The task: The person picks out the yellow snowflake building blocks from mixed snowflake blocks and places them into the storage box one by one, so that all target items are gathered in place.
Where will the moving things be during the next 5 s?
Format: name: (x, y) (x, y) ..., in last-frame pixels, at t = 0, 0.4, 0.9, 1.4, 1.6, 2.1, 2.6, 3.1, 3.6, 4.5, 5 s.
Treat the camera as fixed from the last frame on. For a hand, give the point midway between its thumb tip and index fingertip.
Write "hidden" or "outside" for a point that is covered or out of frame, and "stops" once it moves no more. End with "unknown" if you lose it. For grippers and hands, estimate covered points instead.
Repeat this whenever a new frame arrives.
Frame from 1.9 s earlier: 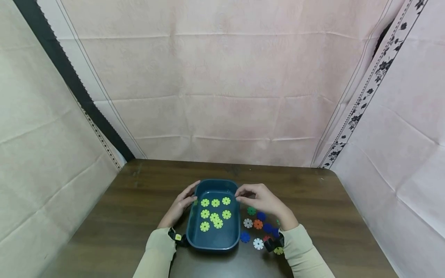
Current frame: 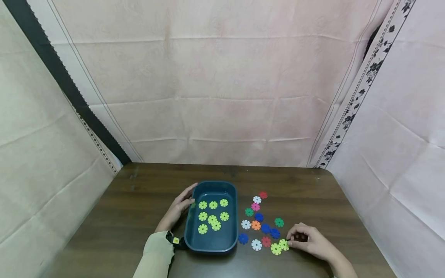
yellow snowflake block: (284, 244) (284, 244) (284, 243) (285, 240) (286, 237) (285, 232) (276, 226) (240, 217) (223, 224) stops
right hand: (287, 241) (285, 243) (284, 243) (285, 240) (285, 237) (286, 231) (277, 223) (240, 215) (220, 222) stops

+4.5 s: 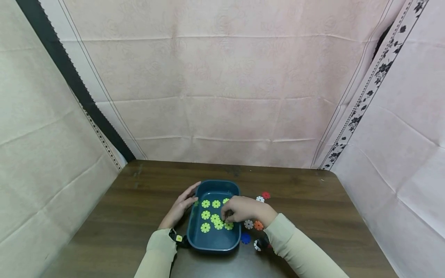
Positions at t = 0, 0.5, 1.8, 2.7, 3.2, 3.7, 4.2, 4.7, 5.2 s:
right hand: (223, 222) (222, 219) (250, 214) (285, 243) (281, 246) (280, 248) (279, 248) (281, 246) (281, 241)

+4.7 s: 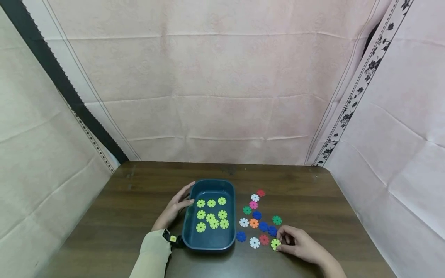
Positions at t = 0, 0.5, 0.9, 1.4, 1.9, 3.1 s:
yellow snowflake block: (275, 244) (274, 239) (273, 238) (266, 234) (230, 225) (205, 239)
right hand: (276, 243) (276, 238) (275, 237) (268, 232) (231, 222) (203, 230)

